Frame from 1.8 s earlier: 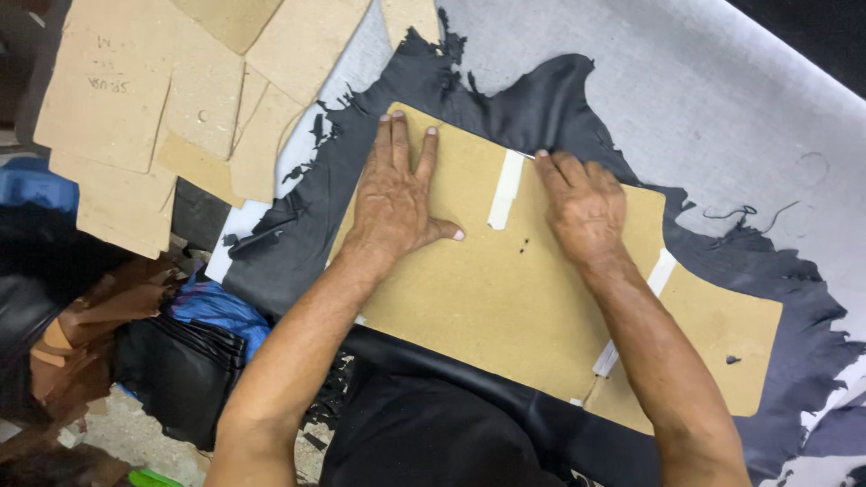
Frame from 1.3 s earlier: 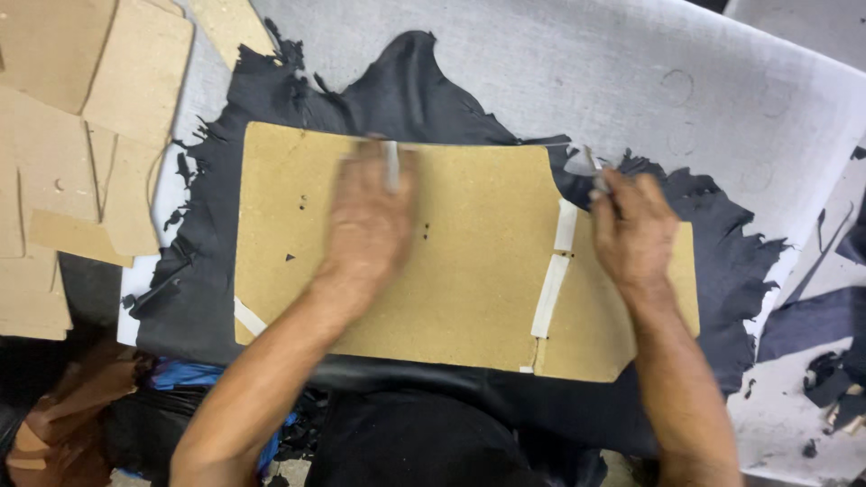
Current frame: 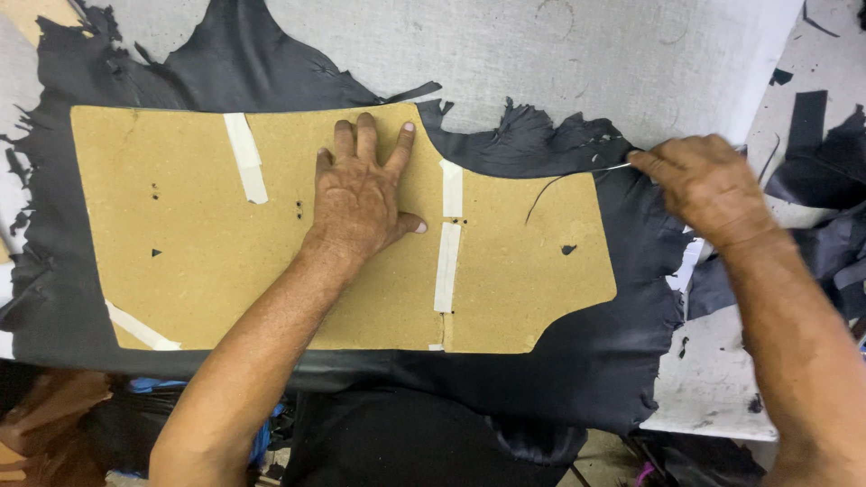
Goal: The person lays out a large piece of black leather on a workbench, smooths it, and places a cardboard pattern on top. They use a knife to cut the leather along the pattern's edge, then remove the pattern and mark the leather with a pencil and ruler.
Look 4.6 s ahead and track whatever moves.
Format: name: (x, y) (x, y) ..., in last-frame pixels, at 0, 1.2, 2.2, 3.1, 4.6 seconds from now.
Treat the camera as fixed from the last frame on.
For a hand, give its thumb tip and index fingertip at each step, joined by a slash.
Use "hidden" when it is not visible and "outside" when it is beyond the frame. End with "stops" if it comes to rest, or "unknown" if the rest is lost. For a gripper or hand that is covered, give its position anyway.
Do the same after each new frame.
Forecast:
metal cutting knife: (620, 166) (660, 298) (611, 295) (533, 355) hidden
left hand: (424, 232)/(411, 130) (519, 258)/(542, 184) (561, 280)/(582, 198) (551, 289)/(593, 196) (167, 268)/(199, 207)
right hand: (676, 162)/(634, 148) (664, 320)/(670, 296) (613, 318)/(618, 300) (527, 362)/(538, 347) (236, 339)/(215, 316)

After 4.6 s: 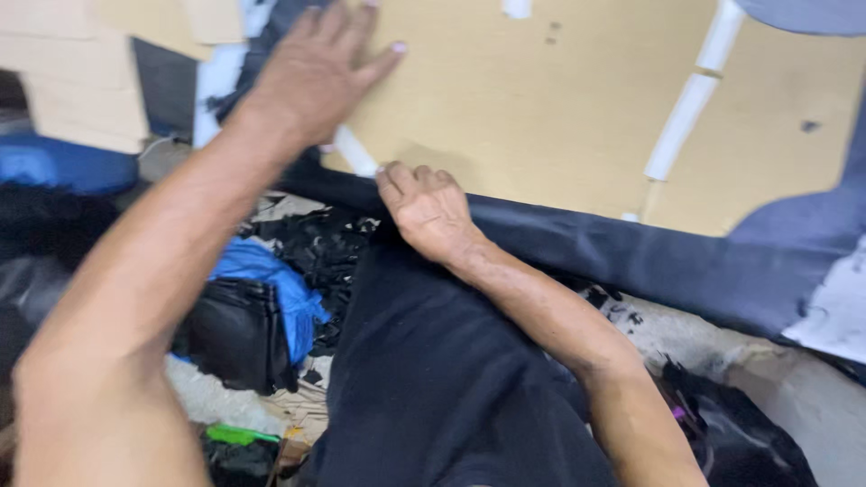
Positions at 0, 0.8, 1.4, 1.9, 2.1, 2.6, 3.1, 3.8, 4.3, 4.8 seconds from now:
metal cutting knife: hidden (738, 234) (538, 207) outside outside outside (375, 221) (764, 233) (827, 277) (827, 277)
left hand: (343, 112)/(404, 41) (308, 136)/(373, 30) outside outside outside outside (467, 4)/outside outside unknown
right hand: (404, 201)/(389, 171) (770, 262)/(753, 232) (542, 212)/(548, 193) outside outside outside (366, 228)/(371, 216) (754, 254)/(776, 241) outside outside

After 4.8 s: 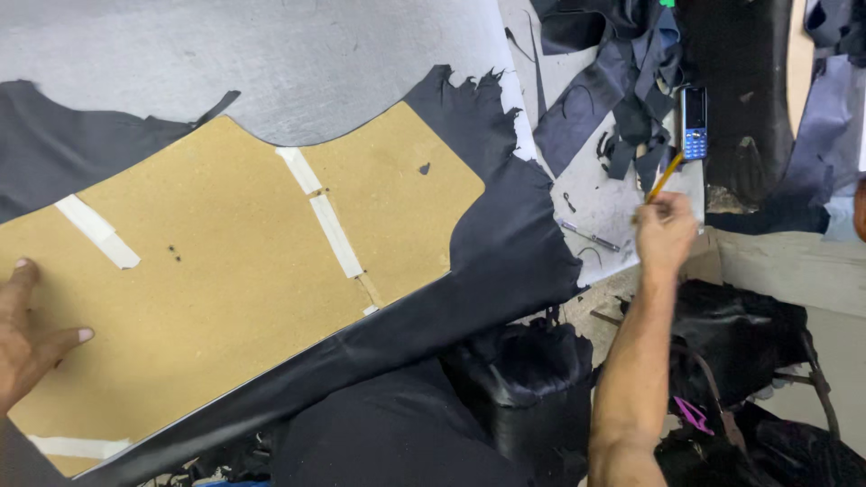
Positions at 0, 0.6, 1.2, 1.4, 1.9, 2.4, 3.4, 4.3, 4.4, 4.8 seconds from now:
yellow marking pen: (663, 180) (251, 255) (266, 234) (265, 230) (261, 245) (147, 279) (146, 280) (362, 308) (358, 318) (332, 304)
large taped cardboard pattern: (223, 277) (223, 277) (223, 277) (223, 277) (223, 277) (223, 277) (223, 277) (153, 95) (162, 95) (192, 96)
right hand: (646, 212)/(650, 205) (269, 282)/(245, 244) (253, 237)/(257, 226) (250, 232)/(254, 223) (250, 246)/(252, 237) (142, 285)/(137, 275) (146, 291)/(138, 282) (350, 315)/(343, 311) (347, 313)/(337, 309) (331, 301)/(327, 290)

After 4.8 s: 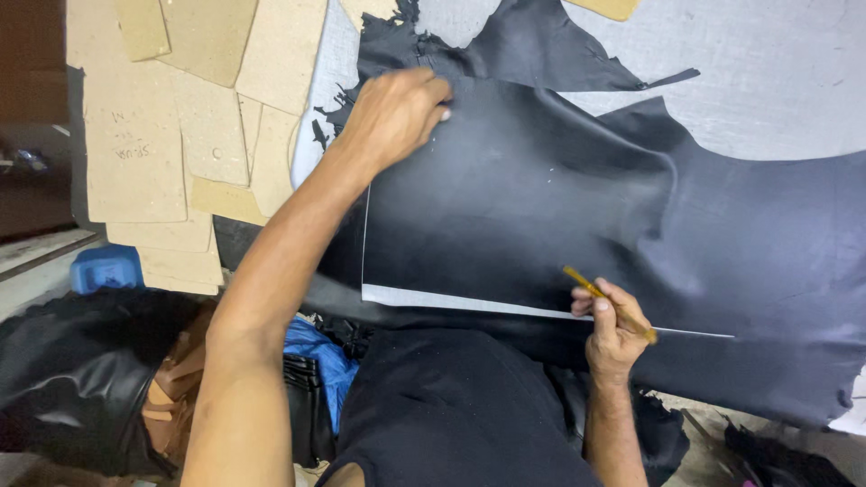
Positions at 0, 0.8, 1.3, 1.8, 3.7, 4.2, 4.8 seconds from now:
yellow marking pen: (609, 303) (856, 349) outside (851, 305) outside (586, 310) (518, 215)
ragged black leather hide: (555, 338) (578, 360) (601, 356) (590, 373) (580, 354) (605, 376) (558, 341)
cut black leather panel: (582, 216) (593, 229) (599, 238) (604, 265) (594, 256) (594, 256) (630, 276)
left hand: (444, 103)/(436, 93) (402, 258)/(391, 258) (394, 284)/(370, 263) (404, 252)/(394, 238) (440, 189)/(425, 129) (425, 166)/(427, 136) (474, 263)/(480, 216)
right hand: (609, 299)/(606, 285) (807, 340)/(839, 338) (813, 330)/(857, 337) (803, 300)/(837, 305) (842, 360)/outside (573, 308)/(585, 289) (507, 243)/(508, 225)

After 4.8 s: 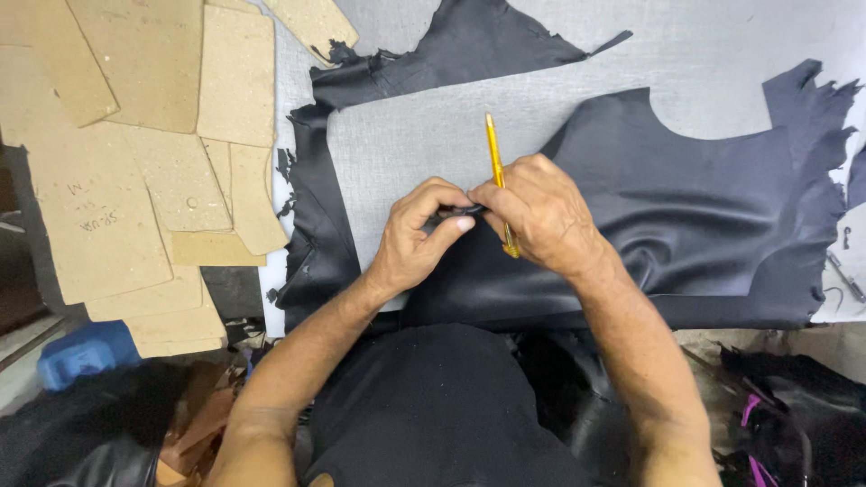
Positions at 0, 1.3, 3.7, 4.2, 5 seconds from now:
yellow marking pen: (499, 183) (677, 238) (684, 248) (733, 274) (684, 287)
cut black leather panel: (616, 216) (471, 172) (483, 168) (539, 204) (521, 170)
small cardboard strip template with a hole: (314, 24) hidden (216, 1) (484, 198) (568, 243)
left hand: (468, 238)/(463, 193) (409, 126)/(414, 100) (239, 34)/(232, 29) (428, 207)/(437, 189) (515, 263)/(520, 247)
right hand: (494, 213)/(493, 193) (659, 233)/(670, 239) (689, 230)/(728, 215) (700, 261)/(717, 257) (652, 279)/(666, 276)

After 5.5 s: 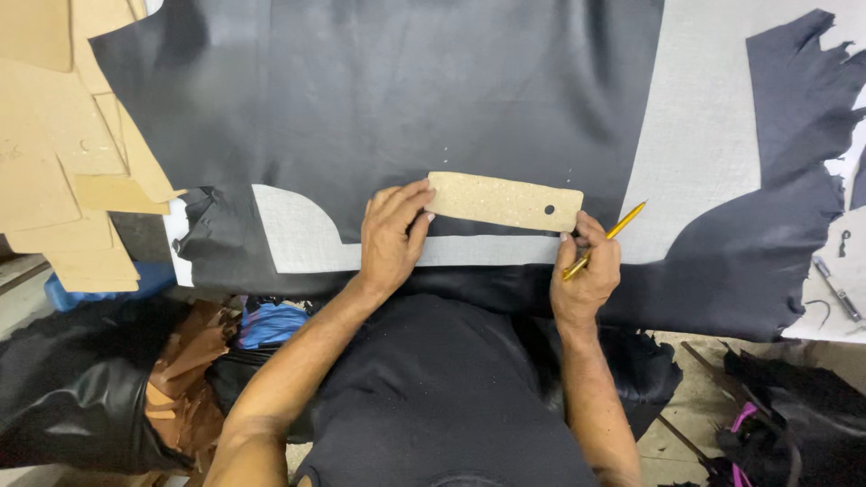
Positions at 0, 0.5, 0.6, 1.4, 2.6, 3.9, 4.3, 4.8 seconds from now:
yellow marking pen: (604, 239) (618, 238) (627, 244) (627, 240) (622, 217) (658, 213) (681, 226) (680, 221)
small cardboard strip template with a hole: (505, 202) (530, 192) (538, 189) (540, 187) (521, 183) (533, 184) stops
left hand: (429, 212)/(429, 186) (447, 212)/(457, 208) (457, 211)/(459, 190) (465, 200)/(470, 172) (514, 273)/(519, 210) (517, 276)/(519, 211) (519, 268)/(521, 199) (526, 275)/(531, 201)
right hand: (568, 235)/(587, 226) (599, 236)/(595, 228) (597, 234)/(604, 224) (596, 230)/(604, 225) (622, 222)/(619, 192) (633, 204)/(636, 195) (669, 210)/(674, 202) (670, 208)/(672, 197)

